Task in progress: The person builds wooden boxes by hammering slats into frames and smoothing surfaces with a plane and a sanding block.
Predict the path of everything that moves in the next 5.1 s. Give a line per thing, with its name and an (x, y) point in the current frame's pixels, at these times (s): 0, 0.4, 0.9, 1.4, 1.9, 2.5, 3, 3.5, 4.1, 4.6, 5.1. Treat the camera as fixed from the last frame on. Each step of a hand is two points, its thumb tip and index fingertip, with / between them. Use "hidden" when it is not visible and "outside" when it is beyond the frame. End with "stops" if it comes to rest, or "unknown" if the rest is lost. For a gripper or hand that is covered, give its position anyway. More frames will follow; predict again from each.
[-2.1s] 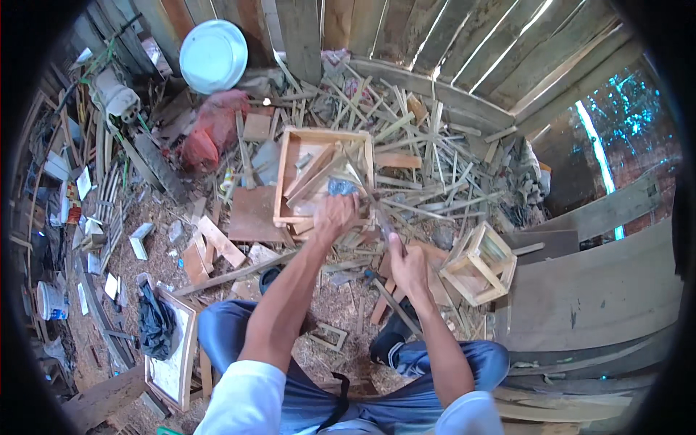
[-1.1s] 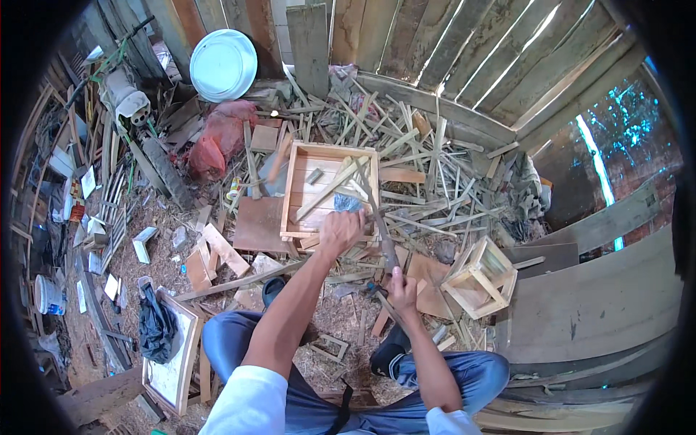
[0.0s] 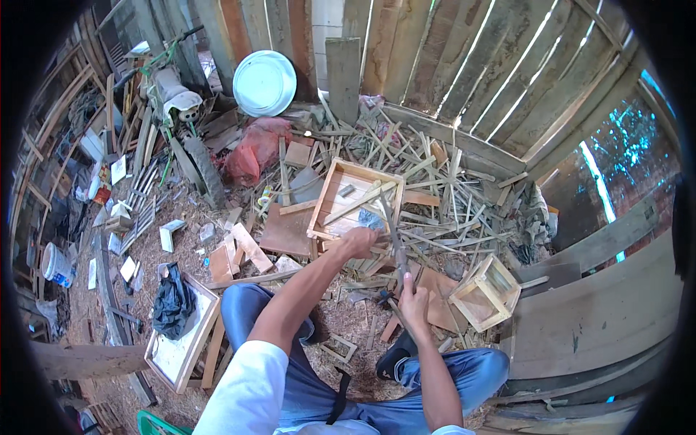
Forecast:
hand saw: (394, 234) (397, 249) (411, 239) (425, 239) (406, 251) (394, 227) (393, 236) (397, 235) (404, 241) (397, 230) (393, 222)
brown wooden slat: (335, 244) (380, 237) (385, 233) (389, 234) (328, 242) (332, 246) stops
left hand: (369, 253)/(374, 232) (375, 241)/(374, 232) (382, 230)/(376, 228) (383, 229)/(375, 229) (379, 226)/(367, 233) (382, 230)/(371, 239) (380, 225)/(367, 238) (385, 224)/(372, 238) (384, 225)/(371, 240) (382, 224)/(368, 237) (382, 230)/(369, 242)
right hand: (406, 273)/(402, 297) (400, 279)/(395, 300) (418, 267)/(410, 292) (434, 275)/(427, 301) (419, 291)/(412, 313) (410, 270)/(411, 297) (407, 275)/(400, 295) (408, 282)/(403, 303) (415, 275)/(413, 300) (414, 275)/(406, 297) (396, 261)/(396, 277)

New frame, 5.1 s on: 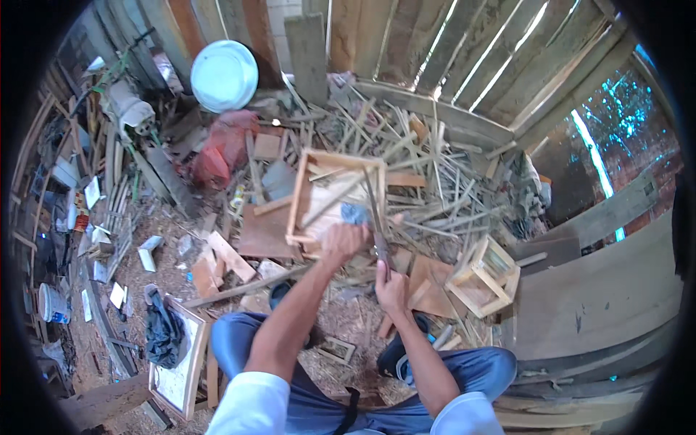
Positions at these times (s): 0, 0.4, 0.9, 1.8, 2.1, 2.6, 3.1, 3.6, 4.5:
hand saw: (376, 223) (407, 245) (425, 268) (434, 281) stops
hammer with wooden handle: (392, 307) (392, 307) (392, 307) (386, 306) (410, 299) (459, 267) (427, 286) (427, 293) (427, 293)
brown wooden slat: (315, 247) (314, 248) (378, 300) (370, 310) (377, 301) (371, 274) (381, 283) hidden hidden
left hand: (365, 226)/(353, 240) (369, 222)/(356, 220) (403, 275)/(402, 261) (379, 311)/(364, 291) (385, 307)/(368, 286) (383, 282)/(379, 276) (387, 290)/(381, 283) (369, 282)/(365, 278) (264, 216)/(261, 205)
right hand: (385, 262)/(387, 277) (419, 262)/(417, 280) (434, 297)/(439, 297) (393, 315)/(407, 308) (417, 304)/(420, 302) (461, 284)/(465, 281) (426, 307)/(432, 295) (430, 273)/(426, 270) (276, 218)/(276, 203)

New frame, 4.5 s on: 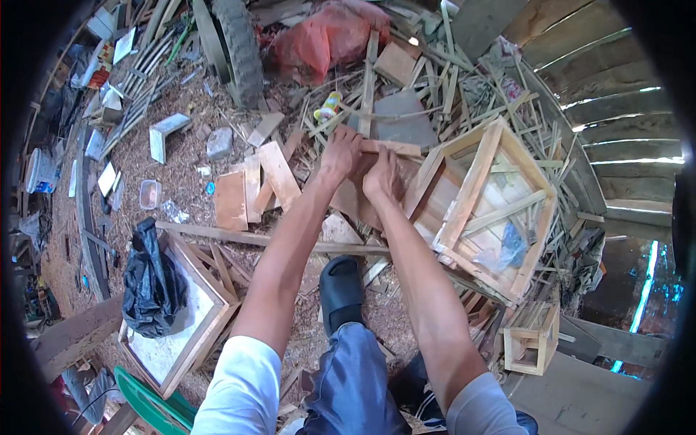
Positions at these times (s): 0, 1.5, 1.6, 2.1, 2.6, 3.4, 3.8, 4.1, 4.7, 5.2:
light orange wooden slat: (386, 147) (368, 283) (409, 298) (465, 339) (456, 342) (468, 337) (467, 322) (491, 326) (547, 318) (509, 219)
brown wooden slat: hidden hidden hidden (430, 302) (440, 300) (440, 284) (424, 286) (482, 302) (491, 246) (470, 168)
bunch of short wooden slats: hidden hidden hidden hidden hidden (455, 301) (447, 306) (503, 325) (530, 300) (522, 201)
left hand: (355, 152)/(358, 135) (372, 248)/(370, 231) (400, 287)/(396, 269) (434, 324)/(436, 313) (443, 323)/(445, 303) (444, 321)/(439, 302) (440, 323)/(434, 293) (464, 329)/(451, 318) (525, 314)/(517, 286) (527, 205)/(509, 179)
right hand: (375, 165)/(382, 145) (360, 267)/(371, 251) (405, 305)/(416, 292) (448, 335)/(453, 332) (454, 335)/(458, 334) (470, 330)/(473, 328) (456, 318)/(469, 321) (452, 310)/(456, 306) (546, 325)/(543, 312) (511, 217)/(508, 211)

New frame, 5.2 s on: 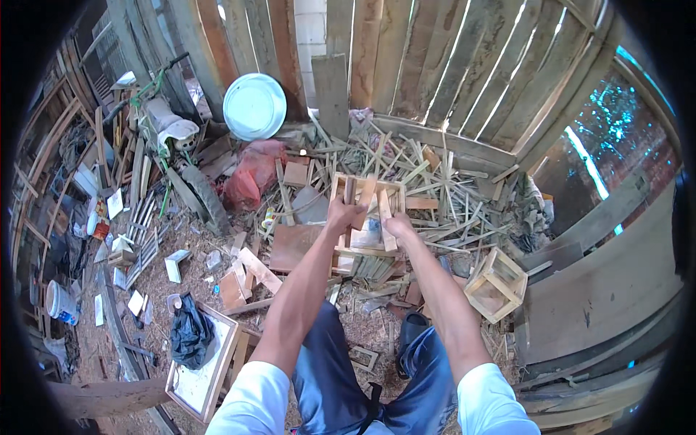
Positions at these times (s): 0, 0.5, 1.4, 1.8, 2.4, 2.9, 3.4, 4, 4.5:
long dark wooden strip: hidden hidden hidden hidden hidden hidden hidden (436, 340) (407, 324)
light orange wooden slat: (386, 220) (382, 217) (370, 209) (370, 201) (381, 192) (378, 210) (383, 222) stops
brown wooden slat: (348, 209) (349, 210) (349, 209) (340, 209) (337, 204) (338, 224) (347, 213) (358, 228) (358, 228)
left hand: (367, 203)/(355, 199) (355, 212)/(349, 208) (351, 203)/(344, 200) (342, 202)/(331, 198) (339, 195)/(339, 194) (344, 210)/(336, 202) (360, 209)/(355, 192) (402, 312)/(407, 304) (383, 313)/(389, 309)
right hand: (384, 218)/(385, 216) (376, 216)/(384, 219) (372, 214)/(376, 210) (361, 217)/(363, 208) (381, 199)/(384, 198) (387, 224)/(392, 207) (412, 225)/(413, 214) (457, 324)/(454, 322) (418, 329)/(419, 322)

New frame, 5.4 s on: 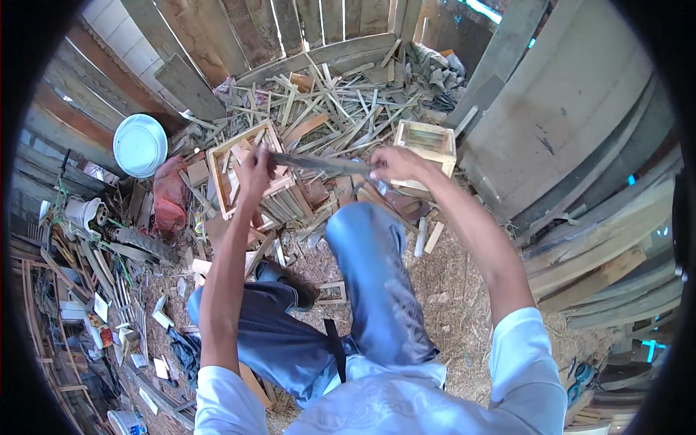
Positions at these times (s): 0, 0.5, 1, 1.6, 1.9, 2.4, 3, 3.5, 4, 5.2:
small wooden box frame: (425, 152) (425, 152) (425, 152) (425, 152) (425, 152) (425, 152) (425, 152) (421, 156) (428, 165) (343, 189)
grey sanding block: (420, 236) (420, 236) (420, 236) (420, 236) (407, 233) (414, 163) (442, 140) (423, 132) (441, 143) (346, 162)
long dark wooden strip: (321, 164) (323, 163) (378, 208) (360, 206) (345, 211) (342, 233) (342, 257) stops
left hand: (263, 144)/(270, 156) (313, 153)/(316, 154) (375, 204)/(373, 205) (362, 200)/(361, 202) (347, 205)/(348, 208) (336, 222)/(335, 221) (378, 168)/(378, 164) (397, 142)/(398, 146) (413, 157)/(402, 160) (322, 201)/(319, 207)
right hand: (372, 171)/(374, 160) (368, 174)/(370, 170) (431, 225)/(436, 226) (414, 239)/(416, 234) (405, 244)/(410, 234) (421, 172)/(419, 161) (448, 147)/(450, 141) (441, 145)/(441, 137) (458, 153)/(457, 145) (368, 160)/(360, 152)

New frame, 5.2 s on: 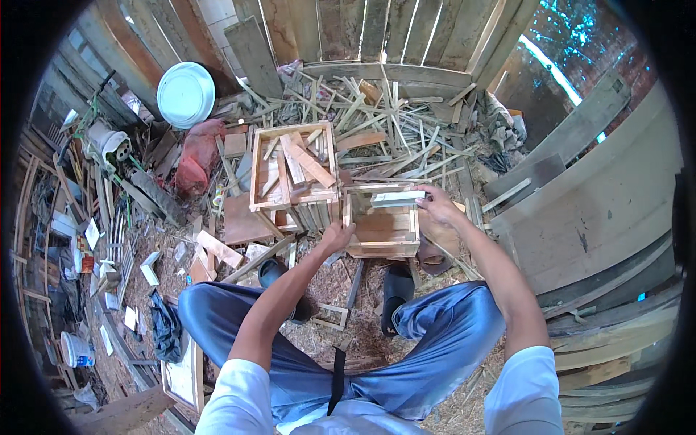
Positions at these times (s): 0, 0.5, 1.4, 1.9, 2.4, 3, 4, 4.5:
grey sanding block: (398, 199) (371, 206) (309, 188) (290, 185) (292, 178) (292, 145) (280, 162) (284, 151)
light orange wooden slat: (312, 165) (312, 165) (312, 165) (308, 161) (328, 165) (344, 141) (324, 166) (326, 169)
left hand: (354, 224)/(349, 228) (342, 212)/(348, 212) (297, 195)/(292, 179) (279, 198)/(274, 188) (287, 186)/(279, 176) (290, 143)/(289, 144) (285, 146)/(293, 141) (288, 150)/(294, 142)
right hand: (415, 200)/(410, 189) (391, 209)/(388, 195) (342, 174)/(341, 169) (329, 183)/(328, 166) (337, 166)/(343, 174) (361, 154)/(355, 146) (340, 183)/(329, 150) (339, 185)/(329, 148)

